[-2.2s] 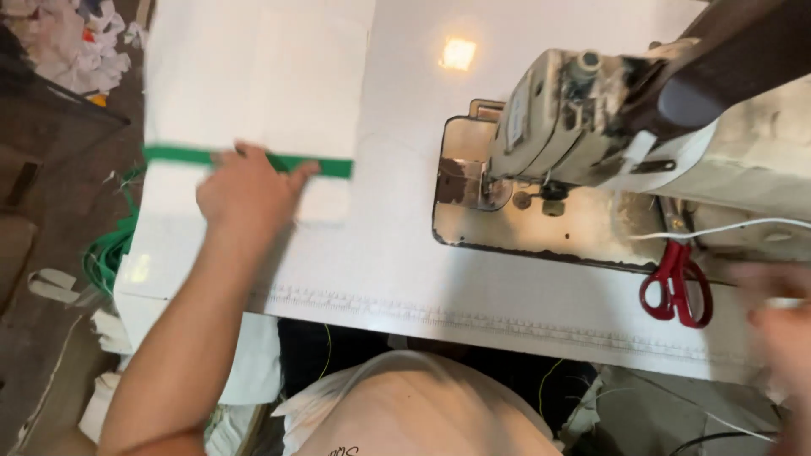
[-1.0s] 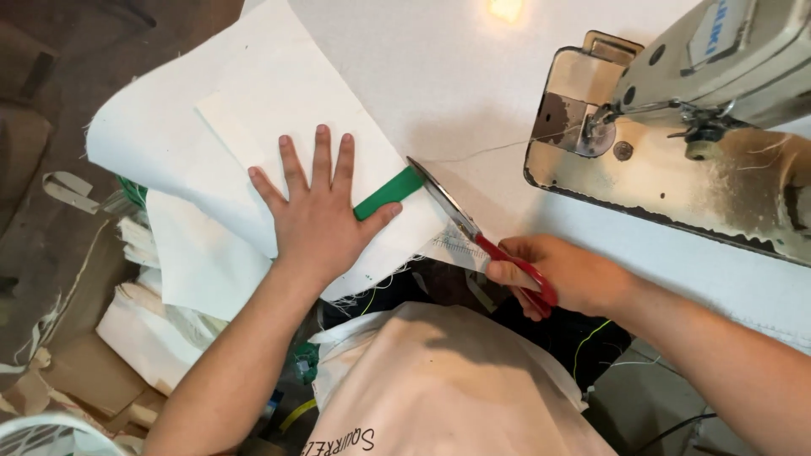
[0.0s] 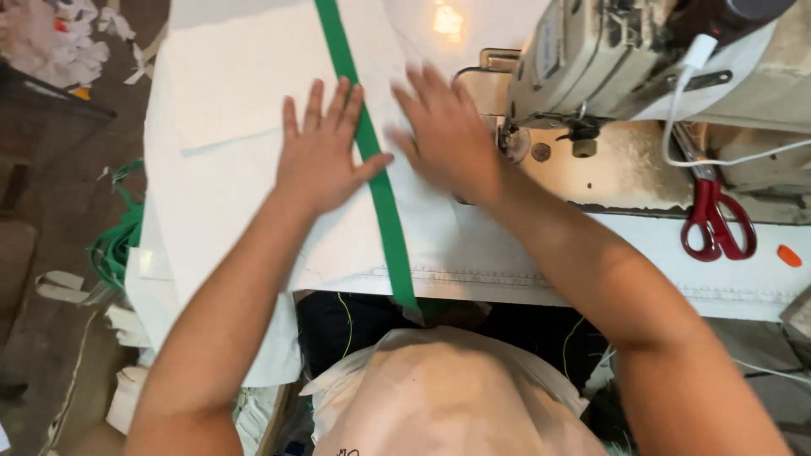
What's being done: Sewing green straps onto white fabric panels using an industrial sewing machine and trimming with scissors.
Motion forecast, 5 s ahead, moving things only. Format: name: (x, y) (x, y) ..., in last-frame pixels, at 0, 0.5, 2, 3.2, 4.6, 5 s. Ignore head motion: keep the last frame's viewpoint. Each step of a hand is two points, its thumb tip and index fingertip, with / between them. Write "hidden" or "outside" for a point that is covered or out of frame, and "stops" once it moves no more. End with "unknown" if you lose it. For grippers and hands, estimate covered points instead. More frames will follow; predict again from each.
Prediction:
white fabric panel with pocket: (298, 146) (296, 160) (280, 202) (246, 219) (317, 143) (348, 164)
green webbing strap: (378, 177) (365, 194) (354, 201) (336, 227) (392, 184) (407, 156)
red-handled scissors: (707, 193) (707, 193) (473, 308) (435, 253) (658, 237) (700, 186)
left hand: (394, 151)/(358, 84) (399, 173)/(380, 106) (446, 292)/(409, 191) (409, 253)/(372, 176) (432, 121)/(405, 45) (490, 194)/(484, 135)
right hand: (394, 126)/(403, 83) (576, 224)/(606, 185) (482, 345)/(499, 363) (441, 273)/(461, 302) (621, 268)/(654, 291) (555, 171)/(563, 151)

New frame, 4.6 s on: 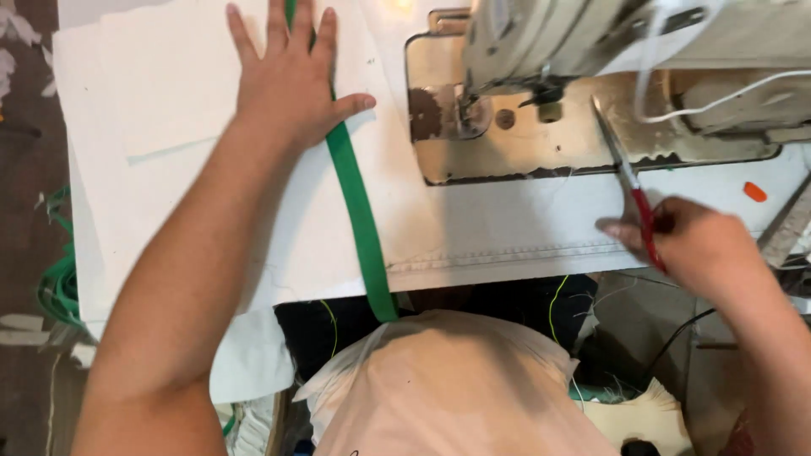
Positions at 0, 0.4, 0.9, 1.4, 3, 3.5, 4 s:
white fabric panel with pocket: (253, 146) (280, 163) stops
green webbing strap: (350, 177) (358, 147) (358, 147) (358, 147) (394, 177) (395, 186) (380, 156)
red-handled scissors: (635, 194) (666, 128) stops
left hand: (385, 99)/(341, 14) (458, 172)/(443, 108) (477, 179)/(474, 121) (398, 306)/(388, 287) outside (321, 79)/(319, 78) outside
right hand: (601, 229)/(635, 247) (523, 137)/(530, 114) (511, 127)/(509, 130) (546, 117)/(578, 106) (462, 321)/(467, 328) (379, 182)/(402, 101) (393, 198)/(379, 174)

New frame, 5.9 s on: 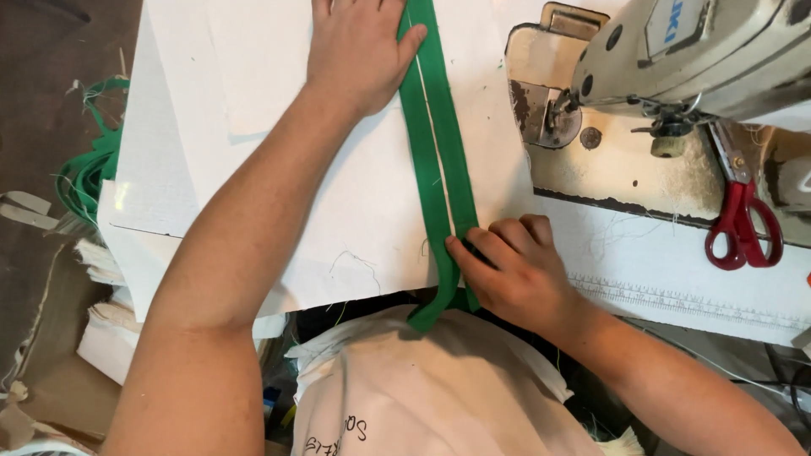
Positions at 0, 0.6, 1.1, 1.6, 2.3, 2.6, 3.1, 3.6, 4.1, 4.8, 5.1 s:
white fabric panel with pocket: (361, 139) (361, 139) (361, 139) (361, 139) (361, 139) (361, 139) (361, 139) (361, 139) (361, 139) (378, 163) (344, 209)
green webbing strap: (437, 158) (440, 141) (440, 141) (444, 143) (442, 139) (442, 139) (442, 139) (442, 139) (442, 139) (465, 151) (430, 181)
orange tailor's chalk: (808, 281) (808, 281) (808, 281) (790, 268) (758, 247) (496, 195) (438, 190) (427, 194) (433, 188) (684, 241) (784, 262)
right hand: (472, 248)/(452, 244) (465, 231)/(454, 223) (458, 228)/(447, 216) (750, 258)/(748, 235) (747, 251)/(766, 246) (506, 201)/(500, 194) (451, 188)/(439, 188) (442, 187)/(433, 192) (449, 188)/(448, 188) (700, 229)/(706, 212) (416, 81)/(414, 35)

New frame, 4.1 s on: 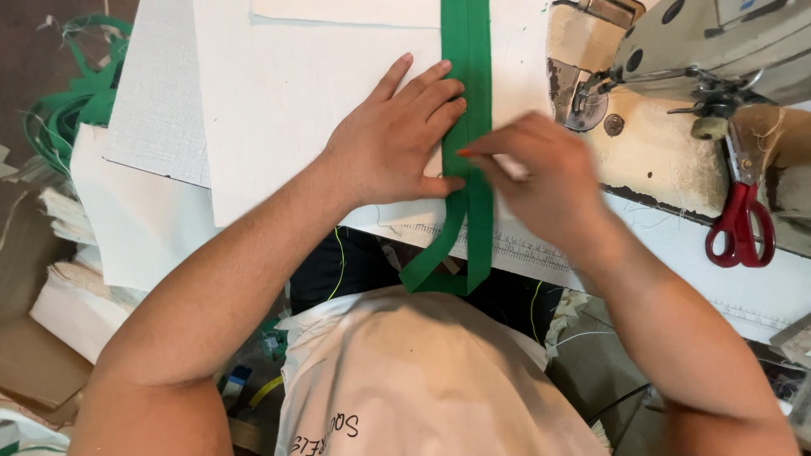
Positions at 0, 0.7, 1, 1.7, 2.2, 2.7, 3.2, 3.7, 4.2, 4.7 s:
white fabric panel with pocket: (374, 57) (399, 91) (374, 133) (514, 202) (573, 219) (580, 217) (580, 215) (586, 216) stops
green webbing strap: (469, 108) (489, 125) (451, 152) (478, 190) (515, 200) (514, 202) (516, 199) stops
orange tailor's chalk: (464, 152) (693, 234) (771, 262) stops
left hand: (458, 182)/(458, 100) (502, 116)/(503, 42) (451, 134)/(447, 68) (484, 249)/(496, 192) (528, 264)/(532, 216) (509, 199)/(513, 170) (530, 103)/(536, 101) (534, 119)/(534, 92) (526, 114)/(523, 114) (526, 104)/(547, 91)
right hand: (479, 155)/(478, 154) (711, 220)/(720, 203) (457, 38)/outside (544, 234)/(572, 186) (579, 205)/(590, 170) (536, 182)/(535, 144) (548, 182)/(540, 152) stops

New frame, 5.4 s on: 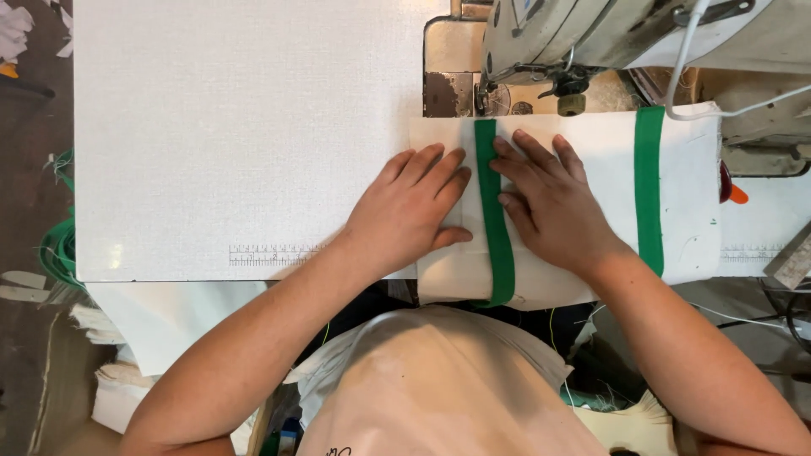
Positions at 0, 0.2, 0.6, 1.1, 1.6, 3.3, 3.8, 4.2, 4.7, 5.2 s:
white fabric panel with pocket: (565, 209) (564, 210) (564, 208) (567, 208) (569, 195) (577, 193) (575, 200) stops
green webbing strap: (493, 212) (484, 211) (478, 210) (474, 214) (473, 204) (474, 198) (474, 201) (473, 205) (472, 202) (474, 198)
left hand: (469, 234)/(466, 171) (468, 234)/(465, 170) (466, 238)/(458, 169) (477, 196)/(475, 146) (474, 184)/(473, 134) (479, 176)/(472, 128) (478, 175)/(471, 125) (478, 174)/(472, 123) (472, 172)/(469, 125) (478, 316)/(447, 340)
right hand: (501, 196)/(494, 164) (492, 193)/(487, 162) (480, 190)/(477, 161) (481, 191)/(475, 160) (479, 183)/(478, 143) unknown

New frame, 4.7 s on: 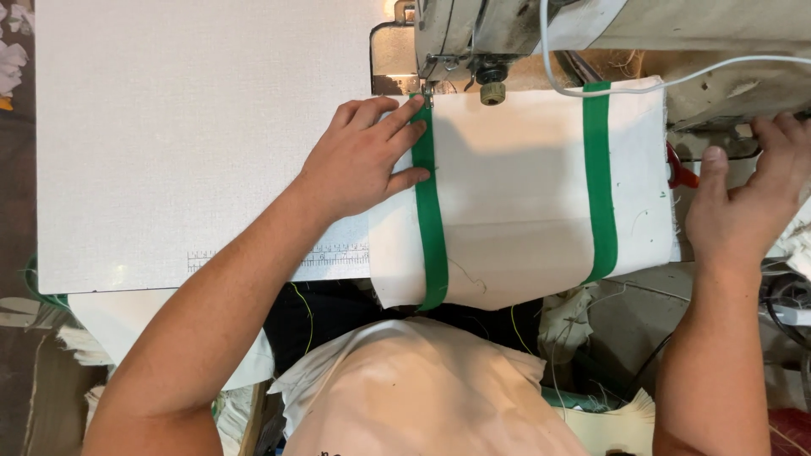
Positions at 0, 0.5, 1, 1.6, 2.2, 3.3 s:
green webbing strap: (427, 203) (423, 198) (422, 203) (431, 206) (444, 204) (351, 187)
red-handled scissors: (678, 168) (678, 168) (678, 168) (678, 168) (678, 168) (680, 190)
left hand: (425, 174)/(418, 128) (432, 314)/(404, 339) (428, 312)/(424, 325) (392, 267)/(374, 262) (435, 227)/(443, 211) (330, 209)/(354, 226)
right hand: (720, 155)/(758, 120) (533, 213)/(520, 185) (485, 218)/(480, 189) (461, 240)/(439, 228) (488, 241)/(476, 221) (690, 213)/(671, 195)

